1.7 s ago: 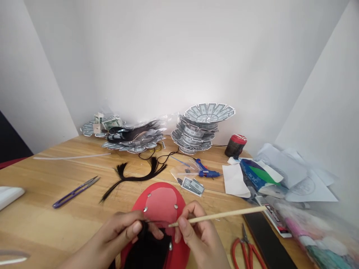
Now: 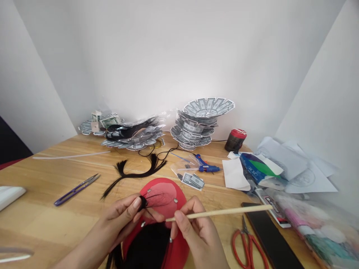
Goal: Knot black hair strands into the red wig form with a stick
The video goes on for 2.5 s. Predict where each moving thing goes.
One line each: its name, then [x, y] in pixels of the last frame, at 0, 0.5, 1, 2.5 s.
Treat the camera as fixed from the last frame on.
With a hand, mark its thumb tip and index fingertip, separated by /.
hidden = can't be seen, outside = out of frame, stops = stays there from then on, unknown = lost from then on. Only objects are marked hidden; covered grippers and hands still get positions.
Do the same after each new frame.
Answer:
wooden stick needle: [219, 212] [214, 204] [212, 202] [233, 225]
folded bundle of black hair: [142, 203] [143, 206] [143, 213] [128, 188]
left hand: [149, 200]/[153, 214] [150, 201]/[154, 218] [147, 206]/[158, 222] [136, 186]/[137, 192]
right hand: [177, 207]/[178, 223] [180, 202]/[180, 219] [178, 202]/[179, 222] [214, 195]/[211, 197]

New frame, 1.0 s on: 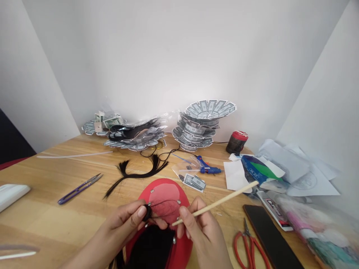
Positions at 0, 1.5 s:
wooden stick needle: [215, 203] [236, 225]
folded bundle of black hair: [147, 212] [131, 188]
left hand: [151, 205]/[162, 221] [138, 186]/[139, 192]
right hand: [181, 202]/[182, 222] [217, 196]/[214, 197]

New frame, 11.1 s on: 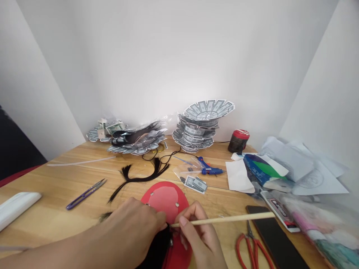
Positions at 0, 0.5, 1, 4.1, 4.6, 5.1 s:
wooden stick needle: [223, 220] [213, 209] [213, 211] [213, 210] [214, 208] [230, 205]
folded bundle of black hair: [107, 217] [100, 223] [150, 254] hidden hidden [94, 198]
left hand: [143, 228]/[158, 238] [140, 240]/[148, 242] [149, 247]/[149, 260] unknown
right hand: [183, 213]/[180, 229] [184, 207]/[181, 222] [185, 208]/[181, 222] [181, 213]/[179, 229] [182, 210]/[183, 228] [196, 199]/[198, 214]

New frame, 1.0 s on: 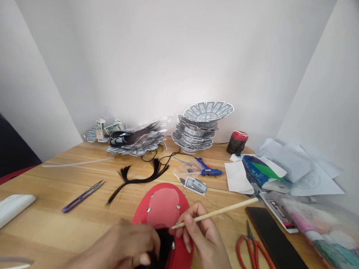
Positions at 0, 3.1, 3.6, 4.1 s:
wooden stick needle: [215, 213] [214, 212] [216, 210] [232, 207]
folded bundle of black hair: [151, 259] hidden hidden [92, 201]
right hand: [187, 211]/[182, 225] [183, 215]/[181, 231] [183, 213]/[185, 231] [198, 201]/[199, 217]

